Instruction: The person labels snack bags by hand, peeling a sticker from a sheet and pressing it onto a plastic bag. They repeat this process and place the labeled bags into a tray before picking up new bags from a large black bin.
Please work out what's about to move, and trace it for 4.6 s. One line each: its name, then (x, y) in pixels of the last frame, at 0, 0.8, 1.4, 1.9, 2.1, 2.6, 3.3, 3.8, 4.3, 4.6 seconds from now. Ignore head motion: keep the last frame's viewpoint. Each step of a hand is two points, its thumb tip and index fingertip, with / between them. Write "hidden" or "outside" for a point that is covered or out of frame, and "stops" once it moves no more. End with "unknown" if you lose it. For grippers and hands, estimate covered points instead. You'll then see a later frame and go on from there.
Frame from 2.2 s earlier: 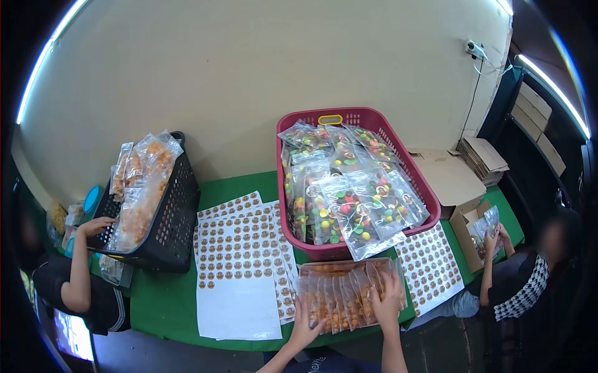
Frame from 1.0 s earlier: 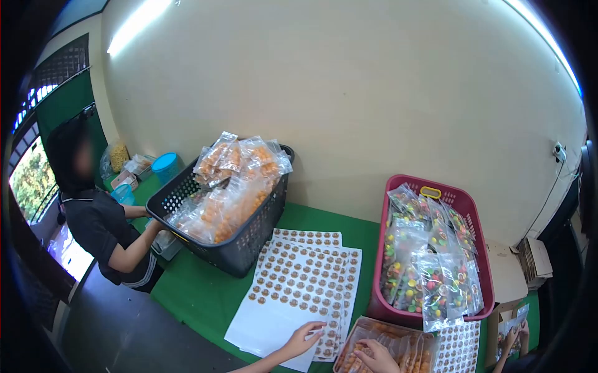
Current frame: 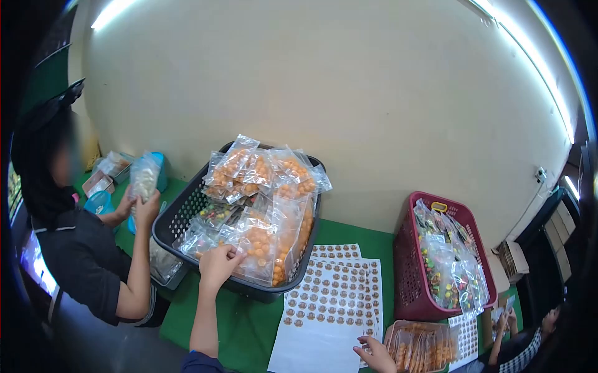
clear bag of orange snack balls: (255, 244) (317, 347) (304, 341) (267, 340) (252, 332) (239, 327) (248, 329) (243, 329) (242, 332) (245, 335)
left hand: (243, 253)/(234, 253) (303, 341)/(305, 341) (281, 336)/(272, 322) (266, 339)/(268, 337) (251, 334)/(253, 331) (238, 327)/(239, 324) (252, 332)/(253, 328) (249, 335)/(248, 328) (247, 338)/(246, 329) (249, 342)/(248, 332)
right hand: (356, 348)/(362, 340) (338, 347)/(337, 339) (317, 346)/(316, 343) (276, 353)/(271, 354) (276, 347)/(273, 346) (294, 331)/(302, 321) stops

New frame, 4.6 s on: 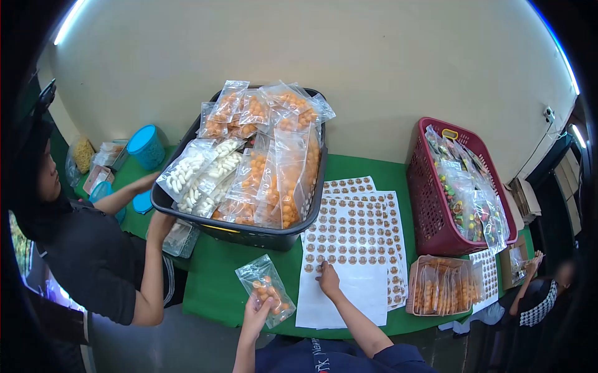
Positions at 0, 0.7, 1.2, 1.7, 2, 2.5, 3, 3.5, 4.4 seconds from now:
clear bag of orange snack balls: (265, 291) (290, 285) (294, 285) (289, 285) (285, 284) (256, 278) (255, 278) (253, 280) (258, 283)
left hand: (270, 298)/(267, 287) (294, 293)/(292, 282) (299, 293)/(297, 282) (293, 292)/(292, 282) (290, 291)/(287, 279) (261, 285)/(259, 275) (259, 285)/(257, 275) (258, 286)/(255, 276) (264, 289)/(262, 280)

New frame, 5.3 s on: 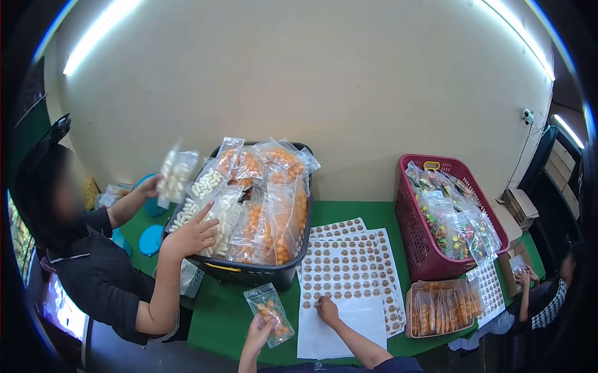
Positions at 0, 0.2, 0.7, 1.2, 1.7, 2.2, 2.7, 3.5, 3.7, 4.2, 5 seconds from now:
clear bag of orange snack balls: (269, 314) (268, 317) (270, 318) (296, 317) (371, 313) (423, 303) (445, 294) (441, 295) stops
round brown sticker: (317, 304) (317, 304) (318, 304) (316, 314) (403, 306) (448, 297) (451, 299) (444, 302) (441, 303) stops
left hand: (273, 319)/(272, 312) (272, 322)/(272, 315) (274, 323)/(273, 315) (300, 322)/(301, 319) (375, 320)/(366, 311) (424, 308)/(417, 301) (434, 297)/(431, 291) (434, 298)/(432, 293) (437, 301)/(432, 293) (438, 298)/(429, 288) (437, 299)/(433, 294)
right hand: (316, 304)/(320, 302) (317, 304)/(321, 302) (320, 302)/(321, 305) (318, 312)/(316, 312) (406, 307)/(405, 300) (454, 297)/(452, 294) (459, 295)/(457, 284) (452, 297)/(455, 278) (451, 297)/(454, 277) (452, 288)/(465, 269) (444, 293)/(442, 289)

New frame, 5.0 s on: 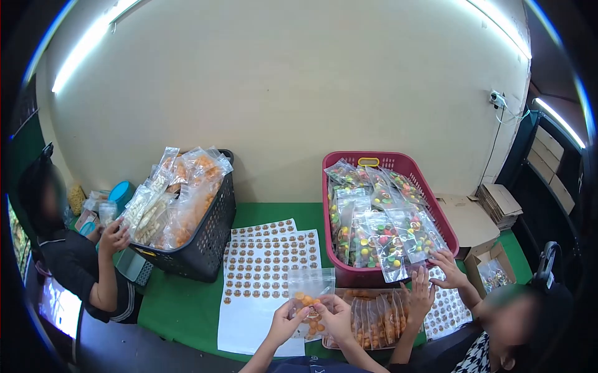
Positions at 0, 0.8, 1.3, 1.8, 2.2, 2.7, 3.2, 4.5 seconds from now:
clear bag of orange snack balls: (311, 303) (315, 301) (312, 298) (311, 300) (317, 300) (315, 296) (315, 296) (327, 294)
round brown sticker: (312, 311) (316, 307) (312, 305) hidden hidden hidden (314, 304) (327, 302)
left hand: (307, 309)/(307, 302) (310, 308)/(311, 301) (306, 307)/(307, 301) (309, 307)/(308, 302) (317, 314)/(316, 306) (311, 303)/(314, 303) (307, 302)/(311, 303) (319, 298)/(321, 302)

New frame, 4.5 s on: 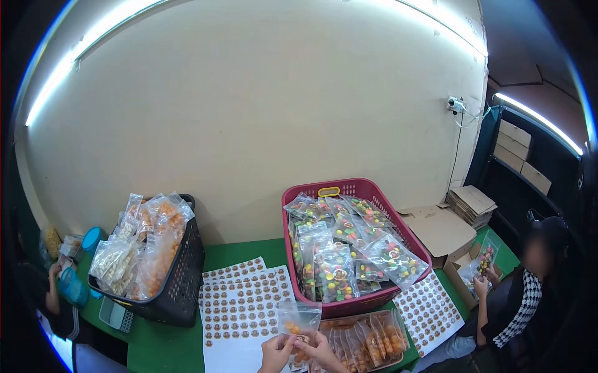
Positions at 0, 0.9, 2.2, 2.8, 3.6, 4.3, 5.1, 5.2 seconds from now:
clear bag of orange snack balls: (299, 332) (287, 336) (281, 340) (247, 346) (286, 342) (288, 352) (313, 346) (308, 345)
left hand: (291, 336)/(295, 339) (275, 328)/(276, 327) (267, 332)/(266, 330) (228, 328)/(230, 330) (298, 351)/(285, 329) (288, 347)/(287, 344) (293, 341)/(295, 339) (289, 338)/(291, 337)
right hand: (297, 343)/(295, 334) (289, 342)/(287, 339) (293, 339)/(290, 336) (264, 349)/(259, 343) (285, 345)/(284, 334) (294, 345)/(292, 343) (321, 331)/(321, 329) (320, 333)/(317, 330)

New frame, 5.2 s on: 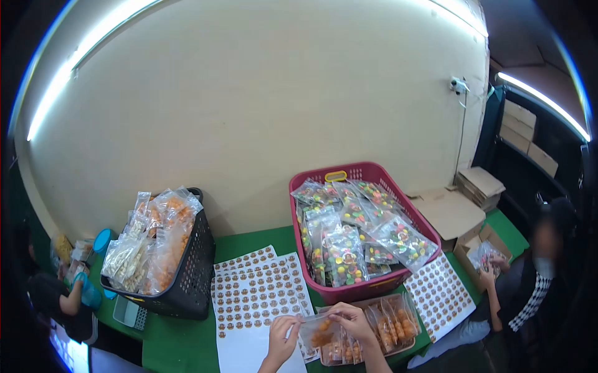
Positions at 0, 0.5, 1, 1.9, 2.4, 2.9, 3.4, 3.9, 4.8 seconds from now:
clear bag of orange snack balls: (319, 331) (303, 332) (302, 310) (315, 314) (284, 323) (284, 328) (285, 324) (294, 320) (327, 328)
round brown sticker: hidden hidden hidden (318, 318) (282, 321) (284, 324) (285, 323) (296, 325) hidden
left hand: (299, 324)/(301, 323) (281, 319)/(287, 320) (316, 330)/(306, 315) (312, 335)/(316, 335) (273, 330)/(275, 337) (274, 330)/(277, 340) (282, 336)/(284, 342) (299, 345)/(299, 347) (343, 351)/(335, 332)
right hand: (330, 318)/(327, 315) (313, 336)/(311, 322) (312, 338)/(312, 321) (327, 321)/(321, 323) (298, 332)/(297, 341) (300, 332)/(300, 338) (299, 332)/(298, 341) (302, 328)/(298, 325) (349, 306)/(348, 298)

